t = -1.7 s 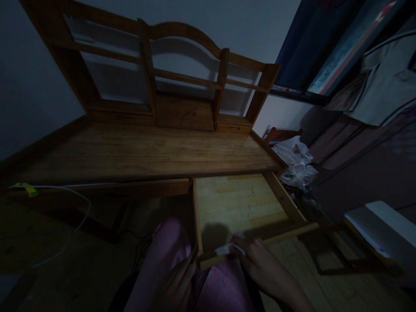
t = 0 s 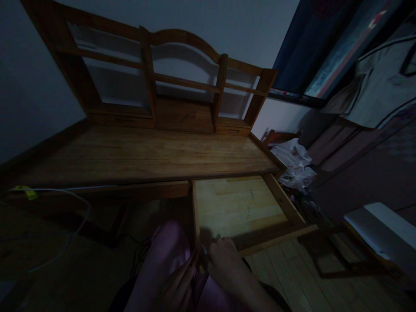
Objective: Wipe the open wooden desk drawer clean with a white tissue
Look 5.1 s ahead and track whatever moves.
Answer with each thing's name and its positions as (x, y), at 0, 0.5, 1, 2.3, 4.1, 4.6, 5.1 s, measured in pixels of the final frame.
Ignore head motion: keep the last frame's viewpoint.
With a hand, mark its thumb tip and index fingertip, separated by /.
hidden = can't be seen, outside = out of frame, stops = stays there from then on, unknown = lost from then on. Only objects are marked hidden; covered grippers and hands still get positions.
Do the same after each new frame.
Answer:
white tissue: (218, 238) (211, 248) (211, 251) (219, 252) hidden hidden hidden
right hand: (207, 257)/(206, 258) (208, 246)/(202, 252) (214, 250)/(206, 252) (225, 247)/(224, 261) (268, 230)/(266, 234) (233, 241)/(231, 244) (206, 249)/(208, 255)

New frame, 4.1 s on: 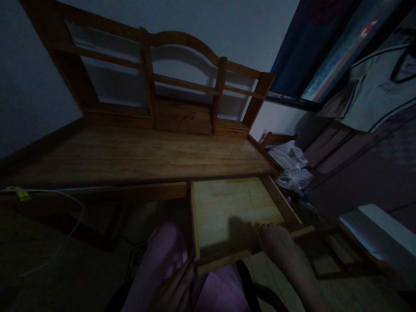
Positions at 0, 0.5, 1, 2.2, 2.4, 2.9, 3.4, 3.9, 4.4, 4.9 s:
white tissue: hidden hidden hidden (239, 245) (245, 241) (254, 225) (253, 226) (254, 227) (233, 236) (205, 252)
right hand: (266, 231)/(263, 235) (231, 243)/(229, 245) (204, 251)/(206, 257) (246, 236)/(244, 246) (251, 231)/(251, 241) (260, 221)/(257, 225) (257, 225)/(255, 228) (258, 224)/(257, 227) (236, 233)/(237, 239) (204, 249)/(205, 260)

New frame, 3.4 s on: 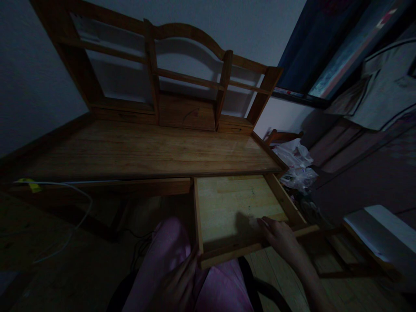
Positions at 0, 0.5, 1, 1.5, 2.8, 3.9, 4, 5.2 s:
white tissue: (257, 224) (257, 224) (236, 232) (209, 247) (228, 246) (236, 241) (233, 243) (244, 248)
right hand: (261, 222)/(258, 225) (262, 221)/(260, 224) (239, 229)/(240, 236) (208, 244)/(208, 254) (235, 239)/(234, 252) (245, 242)/(235, 246) (240, 242)/(229, 246) (259, 246)/(246, 253)

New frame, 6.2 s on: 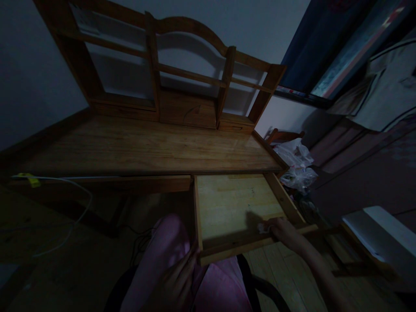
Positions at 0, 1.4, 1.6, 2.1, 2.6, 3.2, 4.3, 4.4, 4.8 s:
white tissue: hidden (262, 235) (253, 234) (236, 239) (218, 244) (214, 247) (242, 240) (242, 240) (251, 236)

